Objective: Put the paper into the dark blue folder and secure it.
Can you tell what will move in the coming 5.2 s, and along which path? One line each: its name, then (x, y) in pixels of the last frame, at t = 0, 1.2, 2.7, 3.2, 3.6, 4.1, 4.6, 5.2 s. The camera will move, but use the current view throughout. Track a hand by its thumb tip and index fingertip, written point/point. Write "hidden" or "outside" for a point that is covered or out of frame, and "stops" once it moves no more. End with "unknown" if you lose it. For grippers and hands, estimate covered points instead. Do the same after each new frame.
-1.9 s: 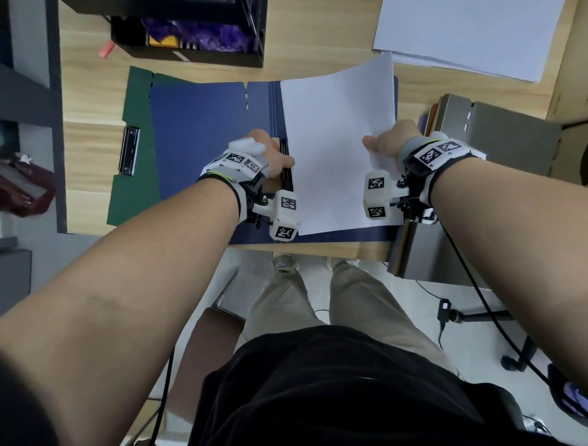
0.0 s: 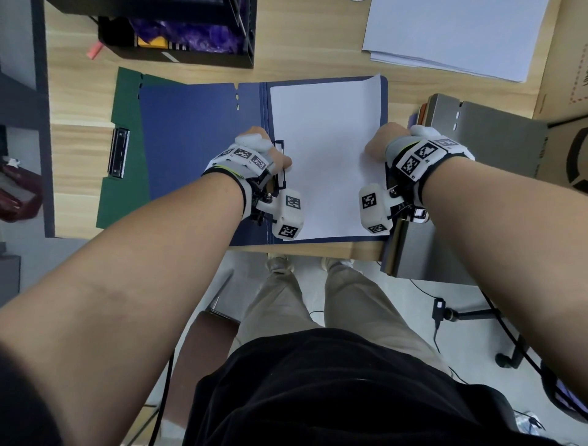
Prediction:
dark blue folder: (257, 120) (250, 121) (252, 159) (339, 163) (332, 161) (323, 145) (447, 158) (484, 195)
white paper sheets: (326, 158) (329, 160) (332, 206) hidden hidden hidden hidden hidden
left hand: (288, 160)/(269, 152) (285, 159)/(263, 163) outside/(273, 84) (308, 128)/(276, 140) unknown
right hand: (367, 149)/(371, 141) (371, 144)/(390, 136) outside/(282, 79) (366, 100)/(378, 116) (351, 121)/(380, 116) (367, 92)/(380, 97) (512, 82)/(541, 88) (497, 155)/(526, 140)

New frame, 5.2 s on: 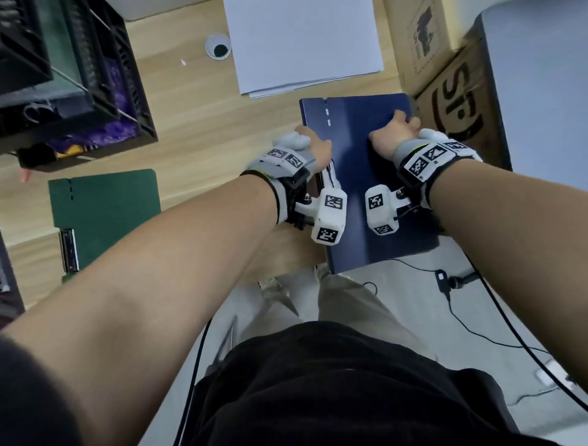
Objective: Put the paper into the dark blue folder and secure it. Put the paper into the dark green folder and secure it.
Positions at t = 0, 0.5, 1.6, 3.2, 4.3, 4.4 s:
dark blue folder: (366, 177) (369, 175) (382, 203) stops
dark green folder: (108, 210) (108, 210) (144, 229) (205, 220) (221, 227) (221, 227)
left hand: (326, 135)/(308, 142) (318, 149)/(297, 163) (108, 253)/(76, 271) (31, 218)/(51, 183) (204, 144)/(202, 130) (218, 127)/(207, 112)
right hand: (378, 137)/(400, 115) (375, 130)/(399, 112) (155, 215)/(172, 214) (160, 183)/(181, 180) (258, 94)/(266, 90) (272, 85)/(278, 74)

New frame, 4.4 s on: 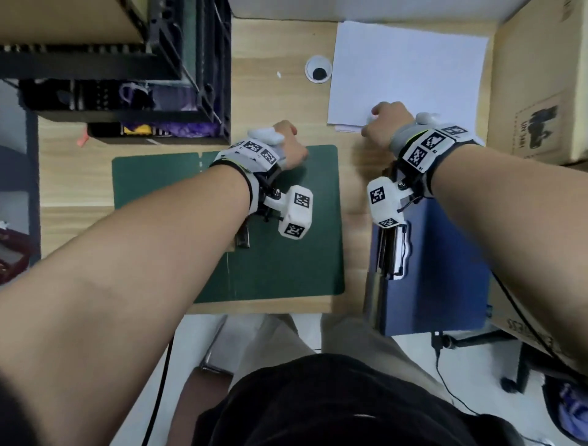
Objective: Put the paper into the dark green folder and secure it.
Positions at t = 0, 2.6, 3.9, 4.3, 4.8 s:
white paper sheets: (409, 78) (376, 64) (294, 120) (290, 125) (294, 170)
left hand: (302, 151)/(292, 131) (339, 104)/(331, 100) (254, 142)/(237, 118) (217, 63)/(231, 102) (250, 189)/(251, 154)
right hand: (370, 128)/(375, 116) (390, 127)/(381, 112) (317, 155)/(324, 127) (337, 70)/(346, 90) (308, 153)/(317, 139)

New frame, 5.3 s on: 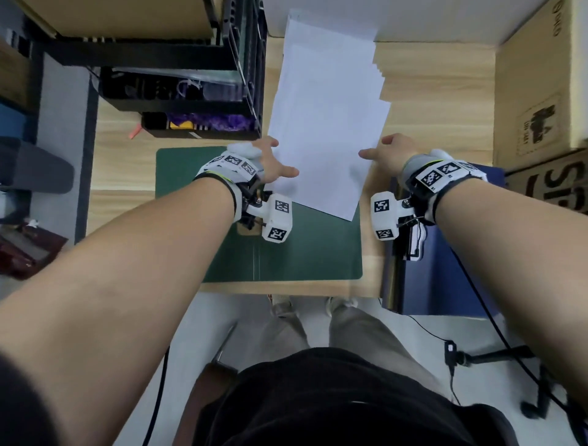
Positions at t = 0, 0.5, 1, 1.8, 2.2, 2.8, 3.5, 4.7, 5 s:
white paper sheets: (326, 124) (327, 115) (334, 111) (337, 113) (325, 73) (315, 127) (322, 117) (316, 139) (318, 188)
left hand: (301, 171)/(274, 144) (318, 131)/(278, 124) (315, 116)/(292, 116) (311, 120)/(301, 109) (282, 132)/(266, 110) (283, 139)/(264, 125) (252, 11)/(275, 76) (277, 141)/(270, 142) (283, 192)/(271, 194)
right hand: (360, 149)/(383, 141) (351, 124)/(374, 129) (355, 119)/(374, 122) (353, 114)/(357, 121) (353, 118)/(353, 103) (341, 142)/(347, 116) (342, 134)/(350, 111) (350, 140)/(352, 144) (346, 185)/(359, 190)

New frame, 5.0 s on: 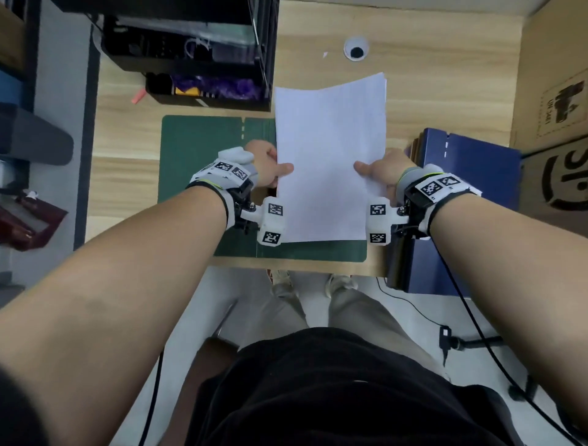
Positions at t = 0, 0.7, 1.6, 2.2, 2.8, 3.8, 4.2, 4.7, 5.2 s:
dark green folder: (216, 143) (248, 150) (243, 150) (244, 149) (245, 148) (232, 184) (224, 182) (310, 191) (322, 183)
white paper sheets: (328, 161) (326, 185) (323, 180) (319, 182) (320, 183) (314, 141) (312, 140) (351, 236) hidden
left hand: (291, 164)/(279, 166) (279, 189)/(265, 183) (276, 189)/(268, 189) (280, 184)/(268, 182) (282, 184)/(265, 179) (202, 190)/(160, 197) (176, 159)/(145, 151) (324, 126)/(297, 140) (300, 182)/(275, 182)
right hand: (358, 159)/(370, 166) (342, 185)/(363, 189) (345, 180)/(363, 184) (336, 182)/(357, 184) (372, 182)/(390, 169) (276, 171)/(290, 146) (267, 178)/(283, 157) (342, 90)/(321, 128) (357, 161)/(367, 168)

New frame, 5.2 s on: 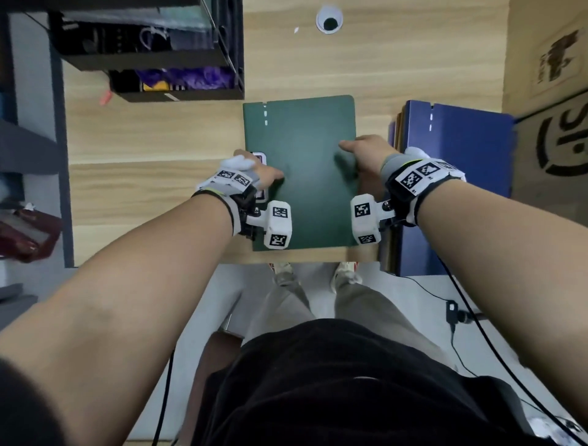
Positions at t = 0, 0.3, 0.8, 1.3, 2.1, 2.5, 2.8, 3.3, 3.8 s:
dark blue folder: (459, 156) (459, 156) (459, 156) (459, 156) (371, 118) (352, 49) outside outside outside
dark green folder: (305, 170) (302, 170) (383, 131) (439, 193) (424, 187) (404, 126) (411, 66) (434, 32) (445, 29)
stack of grey and brown folders: (397, 133) (397, 133) (397, 133) hidden hidden hidden hidden hidden outside
left hand: (282, 172)/(257, 174) (289, 140)/(263, 175) (369, 79)/(317, 110) (419, 171)/(389, 176) (407, 171)/(376, 175) (385, 101)/(348, 114) (394, 35)/(354, 51) outside/(389, 27) outside/(388, 22)
right hand: (339, 143)/(352, 150) (338, 144)/(347, 142) (426, 100)/(459, 85) (475, 174)/(487, 183) (447, 161)/(492, 159) (422, 107)/(457, 103) (429, 46)/(463, 45) (458, 9)/(498, 7) (467, 20)/(490, 9)

